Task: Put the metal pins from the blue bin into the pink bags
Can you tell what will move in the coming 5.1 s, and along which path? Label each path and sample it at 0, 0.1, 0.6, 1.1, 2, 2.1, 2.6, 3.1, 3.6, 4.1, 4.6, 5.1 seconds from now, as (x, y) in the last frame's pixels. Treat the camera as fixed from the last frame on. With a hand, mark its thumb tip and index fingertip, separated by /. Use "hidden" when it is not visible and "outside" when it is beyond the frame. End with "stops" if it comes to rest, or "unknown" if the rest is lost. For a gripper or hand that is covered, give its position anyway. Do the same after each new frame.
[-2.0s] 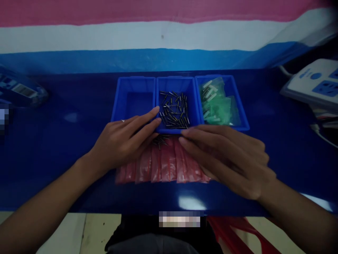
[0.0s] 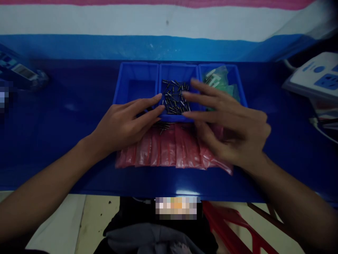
right hand: (196, 126)/(183, 120) (187, 136)/(175, 132) (175, 142)/(166, 138) (199, 120)/(193, 114) (181, 135)/(175, 133) (190, 128)/(181, 123) (177, 145)/(160, 138) (179, 139)/(166, 133) (183, 132)/(179, 124) (198, 126)/(191, 114) (188, 132)/(178, 130) (193, 132)/(182, 129)

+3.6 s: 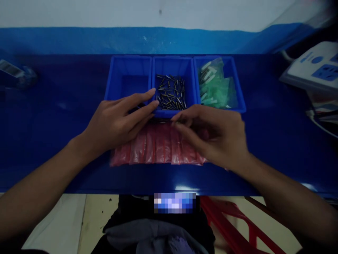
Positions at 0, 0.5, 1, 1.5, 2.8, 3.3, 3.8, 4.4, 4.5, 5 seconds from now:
right hand: (177, 128)/(173, 120) (193, 121)/(184, 109) (183, 128)/(173, 126) (188, 128)/(176, 125) (190, 125)/(177, 122) (186, 129)/(176, 125) (186, 129)/(179, 128) (180, 134)/(168, 129) (172, 141)/(160, 132) (171, 138)/(161, 127)

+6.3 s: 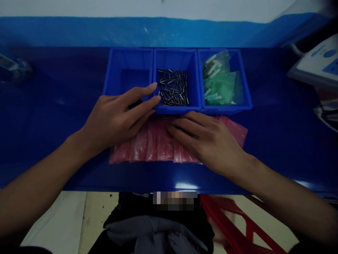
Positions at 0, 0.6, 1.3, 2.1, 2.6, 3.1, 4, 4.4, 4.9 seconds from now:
right hand: (177, 134)/(169, 132) (193, 114)/(192, 109) (196, 125)/(189, 126) (196, 123)/(186, 122) (187, 129)/(178, 128) (199, 126)/(189, 128) (206, 124)/(194, 123) (191, 123)/(186, 122) (208, 124)/(199, 122)

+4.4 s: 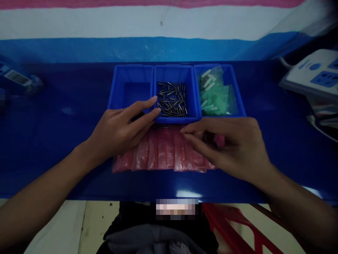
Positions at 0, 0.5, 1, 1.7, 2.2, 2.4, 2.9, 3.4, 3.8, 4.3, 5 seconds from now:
left hand: (150, 122)/(161, 111) (150, 121)/(160, 111) (149, 122)/(160, 110) (150, 122)/(160, 110) (150, 122)/(160, 110) (151, 122)/(160, 111) (149, 122)/(160, 111) (150, 122)/(161, 111) (149, 122)/(160, 111) (148, 121)/(162, 109) (128, 103)/(141, 81)
right hand: (190, 133)/(185, 132) (206, 133)/(197, 131) (189, 137)/(186, 134) (178, 138)/(163, 132) (175, 138)/(168, 130) (194, 119)/(187, 90) unknown

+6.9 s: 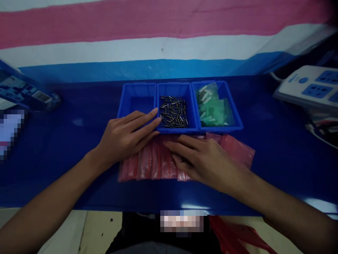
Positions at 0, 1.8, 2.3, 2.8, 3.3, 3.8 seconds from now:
pink zip bag: (239, 151) (227, 157) (218, 152) (224, 155) (224, 155) (221, 152)
row of pink bags: (168, 161) (169, 153) (166, 156) (167, 160) stops
left hand: (155, 132)/(163, 120) (195, 186)/(207, 172) (195, 184)/(196, 162) (153, 250)/(166, 232) (154, 220)/(156, 202) (159, 223)/(157, 202)
right hand: (176, 154)/(166, 145) (231, 184)/(221, 162) (206, 176)/(200, 151) (215, 217)/(209, 201) (211, 217)/(205, 212) (210, 152)/(228, 156)

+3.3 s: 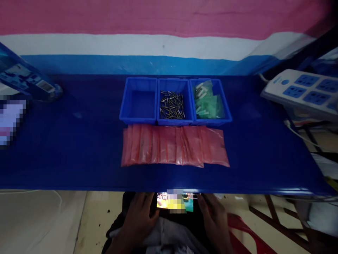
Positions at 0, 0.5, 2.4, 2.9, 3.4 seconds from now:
pink zip bag: (215, 147) (213, 145) hidden hidden (167, 91)
right hand: (201, 199)/(197, 195) (203, 141)/(218, 146) unknown

